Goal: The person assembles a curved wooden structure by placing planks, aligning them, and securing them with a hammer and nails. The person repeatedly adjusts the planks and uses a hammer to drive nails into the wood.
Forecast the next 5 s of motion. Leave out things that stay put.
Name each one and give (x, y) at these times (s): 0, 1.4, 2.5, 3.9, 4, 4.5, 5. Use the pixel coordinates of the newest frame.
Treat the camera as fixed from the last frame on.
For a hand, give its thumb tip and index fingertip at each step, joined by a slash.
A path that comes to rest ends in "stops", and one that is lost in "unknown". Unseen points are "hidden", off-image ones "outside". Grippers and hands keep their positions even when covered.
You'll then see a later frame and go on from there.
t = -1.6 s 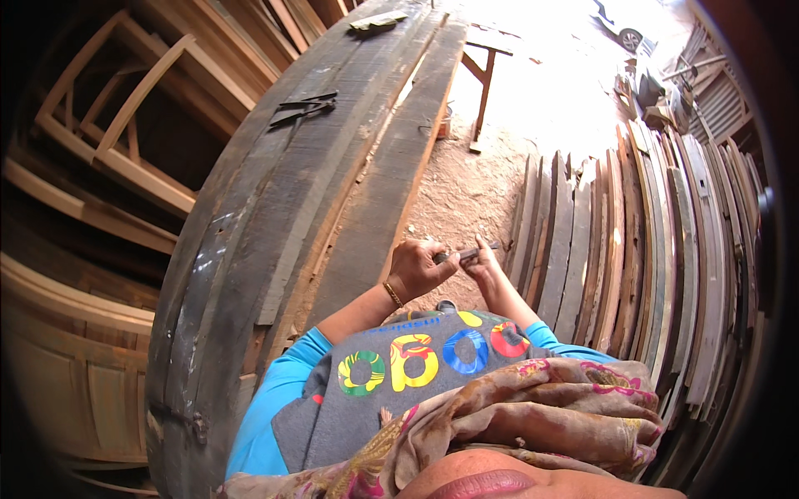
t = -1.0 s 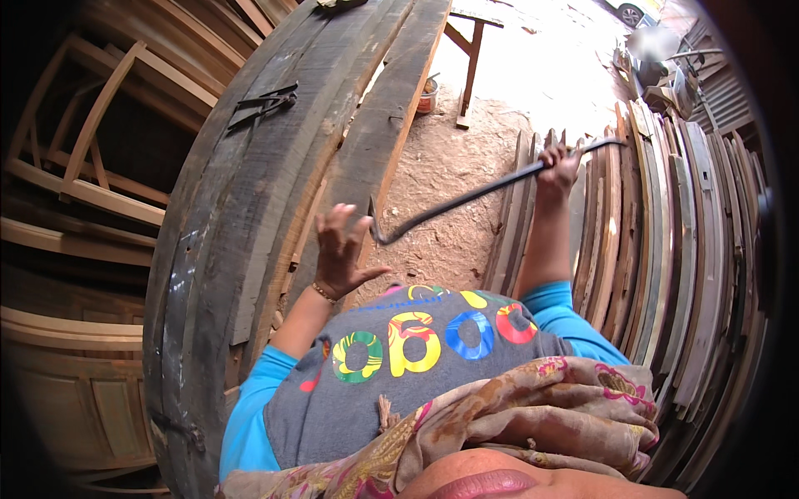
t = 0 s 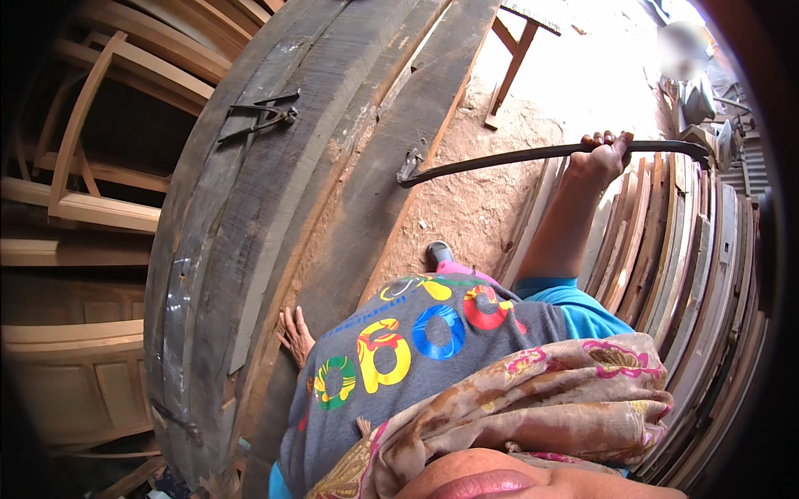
metal crowbar: (547, 152) (422, 108) (402, 88) (195, 253) (195, 263) stops
left hand: (321, 322)/(295, 305) (333, 320)/(307, 303) (332, 323)/(306, 306) (347, 319)/(302, 295) (345, 320)/(300, 297) (337, 320)/(296, 306) (195, 414)/(185, 432)
right hand: (629, 138)/(621, 137) outside outside (227, 308)/(211, 304) (233, 334)/(213, 334) (300, 138)/(292, 124) (378, 143)/(372, 134)

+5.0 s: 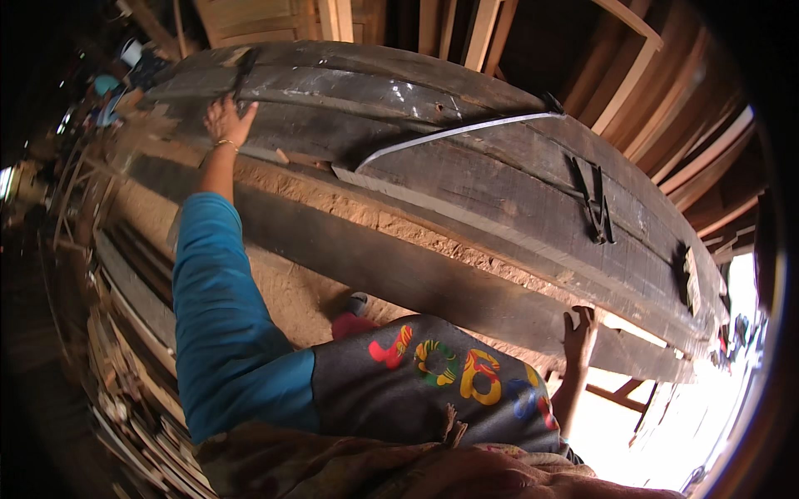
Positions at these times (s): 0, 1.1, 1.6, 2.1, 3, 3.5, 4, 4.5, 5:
black-handled hammer: (240, 80) (416, 298) (494, 397) (510, 359) (506, 324) (533, 400) (552, 392) (574, 388) (563, 395)
left hand: (258, 108)/(232, 94) (367, 259)/(389, 260) (380, 302)/(430, 270) (383, 290)/(429, 274) (385, 293)/(433, 277) (385, 296)/(429, 277) (378, 290)/(422, 272) (378, 288)/(422, 271) (383, 299)/(429, 278)
right hand: (569, 316)/(576, 309) (412, 313)/(431, 296) (497, 398)/(489, 391) (522, 361)/(516, 350) (507, 325)/(497, 325) (527, 401)/(539, 410) (569, 398)/(577, 401) (573, 387)/(580, 395) (557, 393)/(575, 384)

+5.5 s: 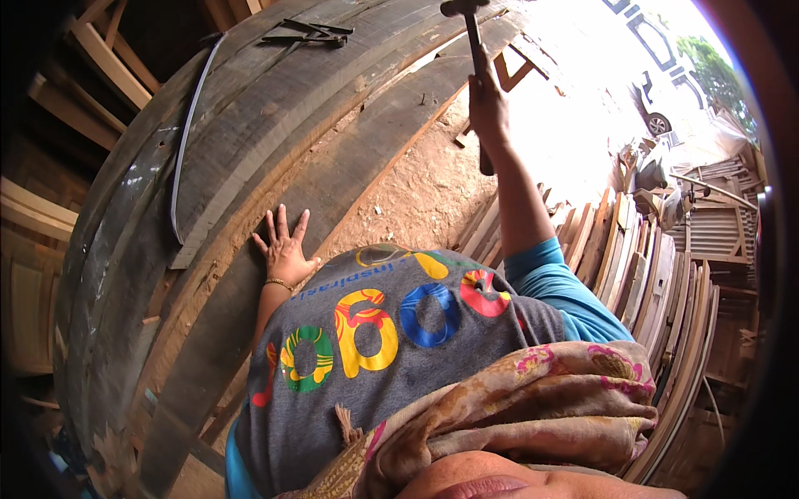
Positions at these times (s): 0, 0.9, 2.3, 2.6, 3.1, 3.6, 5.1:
metal crowbar: (185, 135) (185, 135) (185, 135) (185, 135) (190, 117) (200, 127) (246, 58)
black-handled hammer: (481, 72) (497, 69) outside (389, 16) stops
right hand: (469, 87)/(476, 59) (483, 77)/(490, 58) (389, 13)/(389, 4) (348, 95)/(341, 74) (495, 211)/(497, 202) (476, 201)/(477, 193) (462, 2)/(474, 0)

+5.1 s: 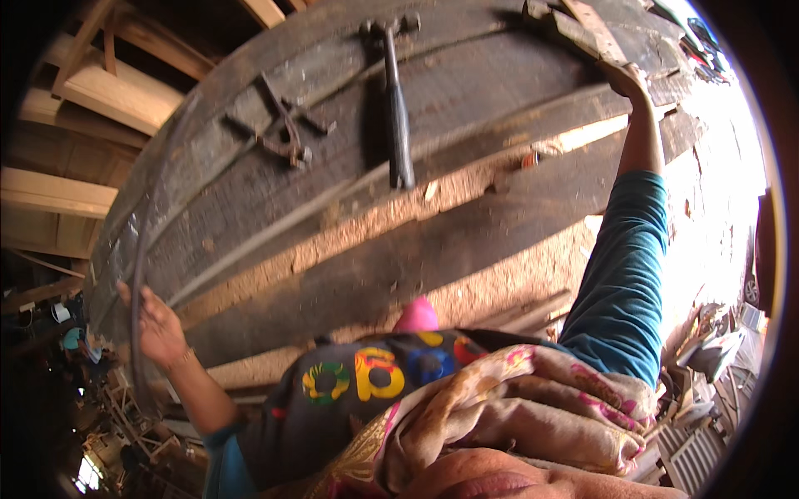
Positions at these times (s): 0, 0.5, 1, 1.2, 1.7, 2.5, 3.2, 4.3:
metal crowbar: (141, 243) (87, 186) (34, 261) (52, 322) (290, 429) (451, 318) (467, 358) (394, 329)
small wooden block with holes: (592, 30) (467, 296) (356, 289) (349, 319) (349, 319) (372, 282) (373, 286) (347, 321)
left hand: (136, 318)/(120, 280) (54, 219)/(66, 201) unknown
right hand: (604, 65)/(625, 69) (444, 340)/(500, 306) (358, 315)/(408, 300) (354, 334)/(425, 323) (190, 423)/(228, 410) (621, 416)/(613, 363) unknown

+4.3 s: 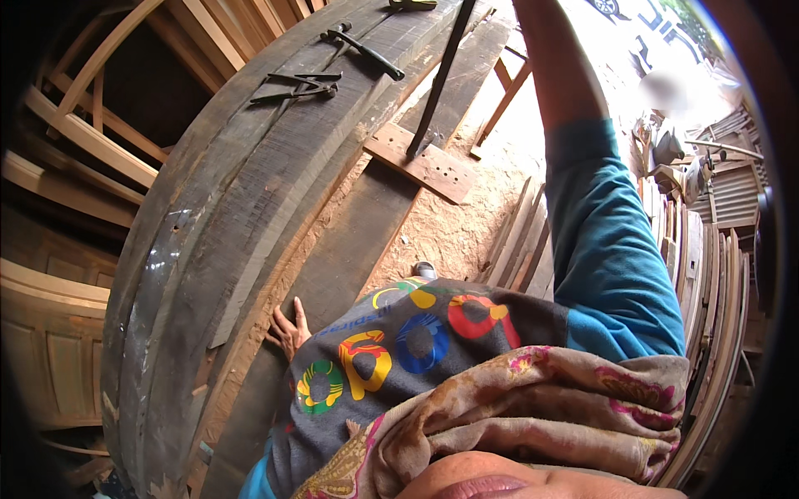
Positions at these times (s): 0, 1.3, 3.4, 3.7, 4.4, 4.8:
metal crowbar: (451, 50) (386, 74) hidden hidden (135, 158) (202, 176)
rusty nail: hidden hidden (473, 255) (467, 226) (276, 329) (279, 350)
left hand: (311, 319)/(292, 296) (316, 320)/(293, 291) (470, 280)/(481, 275) (483, 243)/(488, 237) (281, 339)/(281, 338) (277, 370)/(280, 368)

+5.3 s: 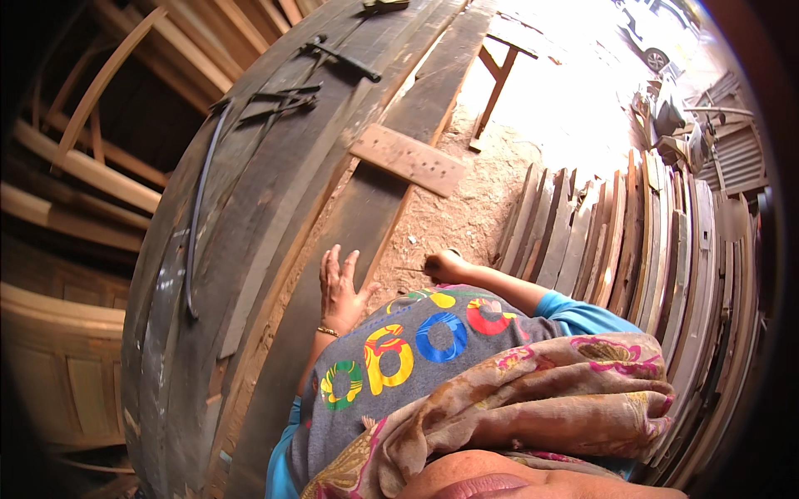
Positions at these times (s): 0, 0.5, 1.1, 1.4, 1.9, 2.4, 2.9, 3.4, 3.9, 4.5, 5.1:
small wooden block with holes: (407, 160) (407, 160) (407, 160) (407, 160) (397, 161) (291, 74) (244, 143) stops
long dark wooden plank: (331, 264) (331, 264) (331, 264) (331, 264) (331, 264) (331, 264) (331, 264) (331, 264) (327, 277) (357, 266) (387, 311)
left hand: (375, 287)/(351, 252) (378, 210)/(341, 202) (372, 212)/(336, 204) (374, 211)/(343, 204) (377, 206)/(348, 198) (354, 298)/(332, 295) (305, 371)/(293, 372) (307, 323)/(282, 310) (293, 327)/(290, 328) (321, 360)/(287, 342) (376, 368)/(327, 361)
right hand: (424, 274)/(426, 272) (489, 193)/(488, 192) (484, 202)/(484, 201) (533, 224)/(535, 228) (428, 173)/(420, 180) (351, 66)/(336, 79) (333, 207)/(325, 173) (385, 249)/(404, 220) (357, 241)/(374, 239) (391, 261)/(381, 254) (446, 266)/(438, 259)

